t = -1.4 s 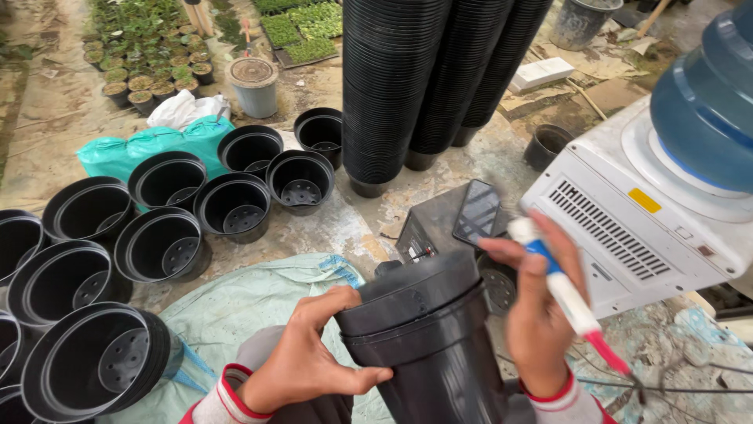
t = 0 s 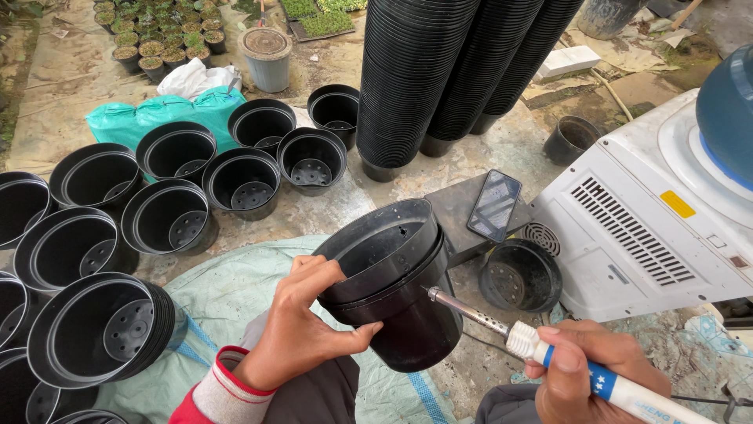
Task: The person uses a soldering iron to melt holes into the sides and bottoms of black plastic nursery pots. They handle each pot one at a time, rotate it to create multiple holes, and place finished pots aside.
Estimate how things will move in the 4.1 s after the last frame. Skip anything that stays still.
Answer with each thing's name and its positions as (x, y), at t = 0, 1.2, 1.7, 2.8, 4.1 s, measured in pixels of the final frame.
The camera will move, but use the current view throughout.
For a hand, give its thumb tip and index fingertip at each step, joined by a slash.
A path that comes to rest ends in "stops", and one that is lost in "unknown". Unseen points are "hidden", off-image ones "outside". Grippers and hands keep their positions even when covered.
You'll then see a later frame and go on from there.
white and blue soldering iron: (547, 353) (540, 350) (533, 347) (568, 246) (568, 362)
dusty gray-black nursery pot: (379, 253) (376, 265) (374, 266) (465, 303) (373, 259)
black plastic nursery pot: (402, 318) (401, 331) (399, 332) (456, 369) (397, 323)
left hand: (370, 324)/(352, 295) (367, 336)/(339, 310) (369, 341)/(337, 315) (395, 375)/(402, 305) (364, 327)/(332, 288)
right hand: (565, 348)/(559, 340) (545, 332)/(540, 332) (538, 329)/(532, 332) (602, 228)/(549, 226) (605, 355)/(578, 352)

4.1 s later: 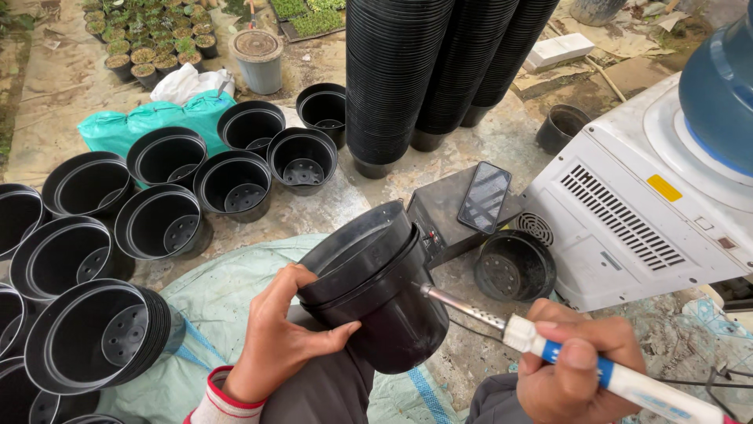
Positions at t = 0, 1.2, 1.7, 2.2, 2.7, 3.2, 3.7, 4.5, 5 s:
white and blue soldering iron: (547, 347) (515, 334) (510, 330) (505, 327) (620, 251) (499, 224) (505, 281) (507, 360) (475, 349)
dusty gray-black nursery pot: (358, 254) (356, 257) (350, 257) (350, 256) (372, 269) (415, 293) (410, 268) (344, 246) (338, 244)
black plastic nursery pot: (391, 318) (387, 320) (384, 318) (383, 317) (403, 340) (434, 374) (431, 362) (387, 298) (378, 298)
left hand: (351, 322)/(317, 285) (351, 330)/(319, 291) (352, 334)/(318, 305) (352, 333)/(320, 303) (352, 353)/(323, 303) (367, 383)/(352, 322) (437, 394)/(430, 316) (368, 303)/(326, 297) (366, 303)/(325, 295)
right hand: (581, 339)/(559, 337) (541, 321)/(525, 324) (524, 313)/(511, 317) (513, 308)/(505, 315) (654, 256)/(626, 244) (535, 211)/(489, 210) (501, 276)/(490, 253) (534, 371)/(529, 344) (494, 358)/(494, 334)

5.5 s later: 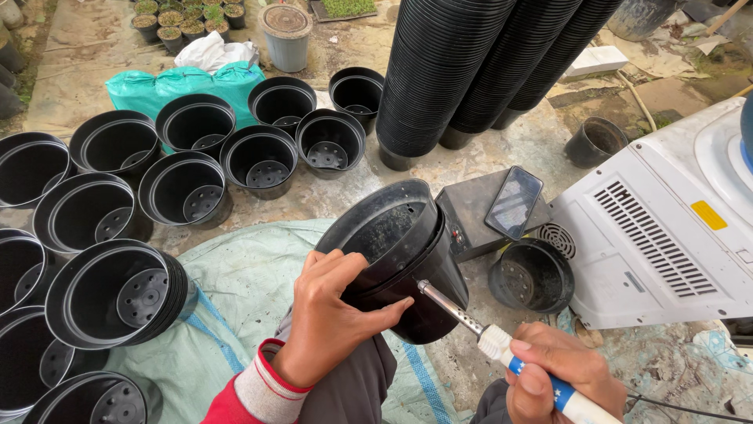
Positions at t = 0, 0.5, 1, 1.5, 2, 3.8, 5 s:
white and blue soldering iron: (515, 360) (510, 359) (504, 354) (624, 338) (529, 362) hidden (632, 319)
dusty gray-black nursery pot: (379, 236) (378, 236) (380, 237) (381, 232) (383, 236) outside (219, 194)
black plastic nursery pot: (414, 294) (411, 295) (413, 296) (422, 292) (421, 300) (103, 302) (103, 302)
black plastic nursery pot: (185, 190) (185, 190) (185, 190) (185, 190) (185, 190) (185, 190) (264, 211)
left hand: (401, 300)/(356, 290) (400, 301)/(355, 294) (403, 303)/(360, 297) (395, 295)/(346, 286) (401, 305)/(357, 292) (83, 314)/(76, 299) (237, 228)/(215, 202)
right hand: (534, 366)/(535, 346) (519, 360)/(525, 342) (515, 356)/(521, 340) (672, 339)/(629, 348) (558, 375)/(544, 351) unknown

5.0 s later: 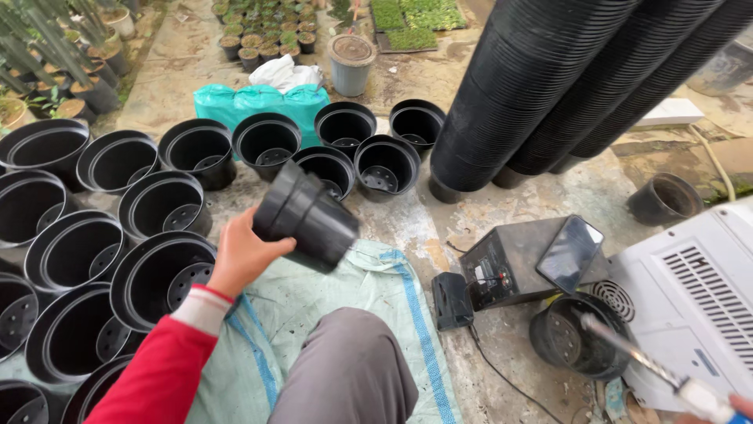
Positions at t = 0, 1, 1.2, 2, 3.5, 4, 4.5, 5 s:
white and blue soldering iron: (712, 406) (662, 286) (673, 277) (635, 338) (596, 414) (582, 400) (580, 397) (573, 397)
dusty gray-black nursery pot: (282, 205) (537, 280) (554, 260) (519, 287) (434, 261) stops
black plastic nursery pot: (318, 226) (532, 386) (540, 363) (484, 360) (460, 325) stops
left hand: (293, 239)/(277, 212) (452, 340)/(493, 283) (469, 314)/(522, 252) (444, 330)/(463, 272) (449, 324)/(421, 282) (451, 326)/(428, 282) (453, 327)/(427, 284) (450, 329)/(427, 290)
right hand: outside (694, 307)/(656, 263) (707, 294)/(673, 256) (621, 327)/(617, 314) (609, 410)/(618, 402) (589, 392)/(601, 388) (589, 390)/(604, 390) (575, 389)/(590, 388)

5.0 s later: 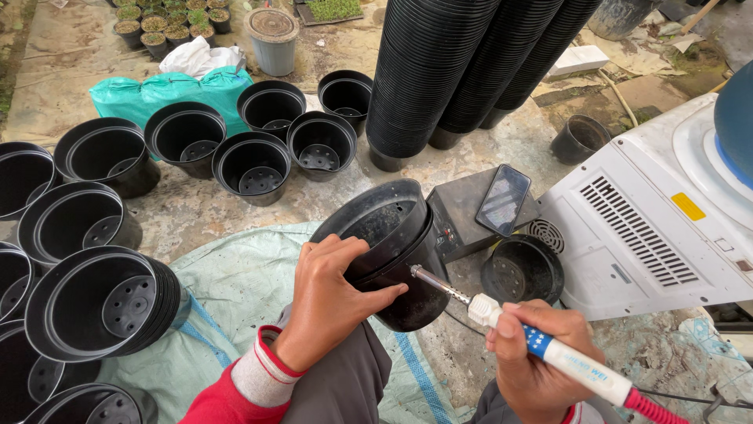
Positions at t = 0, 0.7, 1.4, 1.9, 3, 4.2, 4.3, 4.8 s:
white and blue soldering iron: (506, 324) (497, 325) (616, 305) (544, 229) (608, 365) (530, 358) (530, 357) (524, 359)
dusty gray-black nursery pot: (373, 230) (370, 234) (393, 233) (461, 287) (397, 242) (388, 236) stops
black plastic nursery pot: (402, 283) (397, 287) (420, 295) (484, 370) (425, 305) (416, 298) stops
left hand: (397, 289)/(371, 256) (394, 291)/(370, 259) (398, 302)/(372, 269) (417, 383)/(405, 322) (415, 306)/(369, 290) (408, 297)/(360, 285) (408, 298)/(360, 286) (408, 299)/(360, 291)
right hand: (506, 316)/(519, 313) (491, 313)/(505, 311) (640, 300)/(629, 300) (574, 220)/(538, 215) (657, 371)/(618, 354) (553, 368)/(547, 341) (553, 368)/(545, 341) (537, 361)/(539, 335)

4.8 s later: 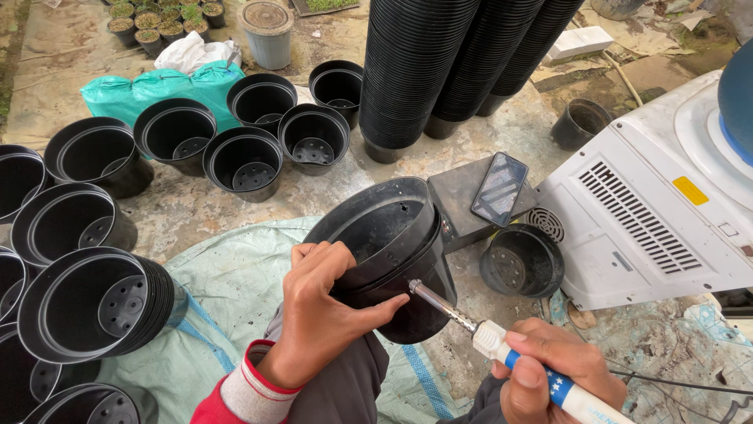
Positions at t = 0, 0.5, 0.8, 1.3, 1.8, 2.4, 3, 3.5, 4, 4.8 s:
white and blue soldering iron: (512, 356) (503, 359) (500, 364) (603, 226) (556, 238) (651, 309) (564, 363) (558, 359) (556, 361) (549, 355)
dusty gray-black nursery pot: (374, 232) (372, 233) (373, 234) (438, 264) (457, 279) (431, 257) (382, 232) (382, 233) (386, 239) (384, 247)
black plastic nursery pot: (404, 294) (402, 296) (403, 296) (466, 351) (466, 366) (459, 331) (423, 297) (421, 297) (421, 307) (415, 315)
left hand: (396, 295)/(344, 289) (395, 298)/(345, 291) (398, 301)/(346, 292) (420, 352)/(368, 311) (428, 372)/(408, 284) (430, 333)/(390, 306) (389, 304)/(340, 290) (387, 306)/(340, 292) (389, 314)/(341, 297) (390, 321)/(342, 306)
right hand: (525, 358)/(528, 330) (509, 356)/(519, 334) (508, 366)/(519, 343) (620, 229)/(607, 205) (583, 235)/(548, 226) (659, 340)/(647, 289) (606, 373)/(591, 352) (596, 369)/(587, 345) (594, 368)/(583, 352) (582, 361)/(578, 348)

